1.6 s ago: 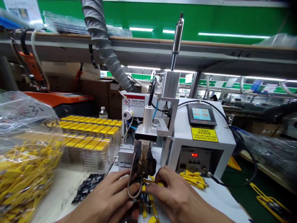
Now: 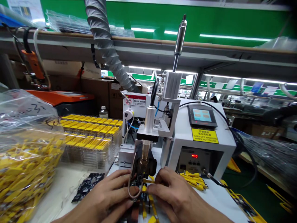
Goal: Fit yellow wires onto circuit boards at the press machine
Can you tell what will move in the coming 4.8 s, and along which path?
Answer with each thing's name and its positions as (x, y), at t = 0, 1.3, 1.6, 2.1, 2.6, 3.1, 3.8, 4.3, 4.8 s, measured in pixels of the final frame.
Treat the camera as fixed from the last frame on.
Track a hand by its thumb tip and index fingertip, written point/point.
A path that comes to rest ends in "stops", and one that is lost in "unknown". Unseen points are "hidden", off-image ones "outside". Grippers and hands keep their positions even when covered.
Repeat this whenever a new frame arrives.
left hand: (127, 199)/(147, 188) (128, 201)/(140, 181) (127, 202)/(141, 183) (127, 200)/(143, 186) (131, 198)/(139, 180) (132, 199)/(139, 180) stops

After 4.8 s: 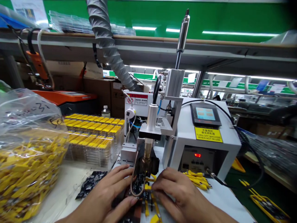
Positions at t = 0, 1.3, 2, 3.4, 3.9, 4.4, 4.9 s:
black circuit board with yellow wires: (140, 190) (143, 192) (143, 192) (140, 192) (138, 204) (136, 209) (131, 217)
left hand: (131, 197)/(144, 179) (134, 197)/(144, 187) (142, 198)/(147, 190) (128, 196)/(139, 173) outside/(142, 178) outside/(141, 187) outside/(135, 205)
right hand: (157, 190)/(149, 194) (159, 191)/(149, 194) (158, 193)/(149, 194) (155, 192)/(151, 193) (161, 207)/(152, 206) (158, 212)/(152, 216) outside

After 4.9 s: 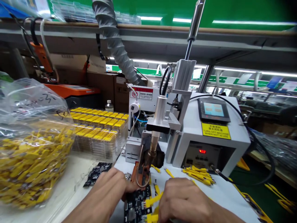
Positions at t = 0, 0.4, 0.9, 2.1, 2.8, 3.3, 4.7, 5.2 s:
black circuit board with yellow wires: (137, 206) (137, 207) (137, 207) (144, 184) (146, 185) (145, 183) stops
left hand: (134, 213)/(140, 195) outside/(139, 198) (128, 212)/(138, 198) (136, 191)/(148, 169) (134, 185)/(158, 174) (134, 186)/(150, 170) (136, 187)/(147, 167) (137, 188)/(145, 168)
right hand: outside outside outside (161, 185)/(151, 186) (163, 184)/(151, 182) (162, 187)/(152, 186) (162, 182)/(153, 185) (167, 182)/(159, 184)

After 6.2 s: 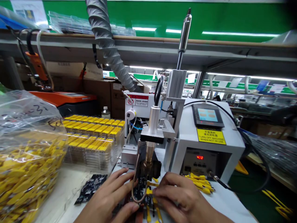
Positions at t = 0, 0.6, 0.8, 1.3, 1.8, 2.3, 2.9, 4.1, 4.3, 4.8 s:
left hand: (134, 204)/(140, 183) (137, 203)/(149, 194) (137, 202)/(151, 194) (136, 200)/(150, 192) (138, 200)/(150, 190) (137, 199)/(148, 192) (136, 202)/(148, 191) (132, 197)/(149, 188) stops

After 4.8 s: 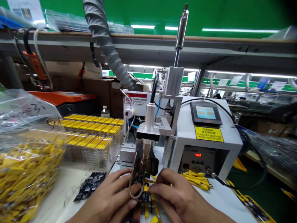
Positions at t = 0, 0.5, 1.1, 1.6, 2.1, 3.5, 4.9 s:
left hand: (129, 196)/(146, 185) (131, 195)/(147, 187) (132, 199)/(140, 179) (130, 198)/(140, 178) (130, 199)/(139, 180) (131, 198)/(145, 191) (129, 199)/(140, 181)

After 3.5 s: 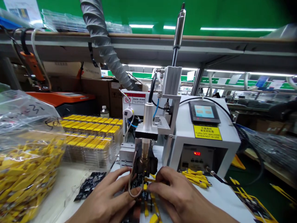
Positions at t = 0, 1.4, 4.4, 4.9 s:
left hand: (131, 197)/(145, 190) (129, 198)/(140, 180) (210, 123)/(209, 112) unknown

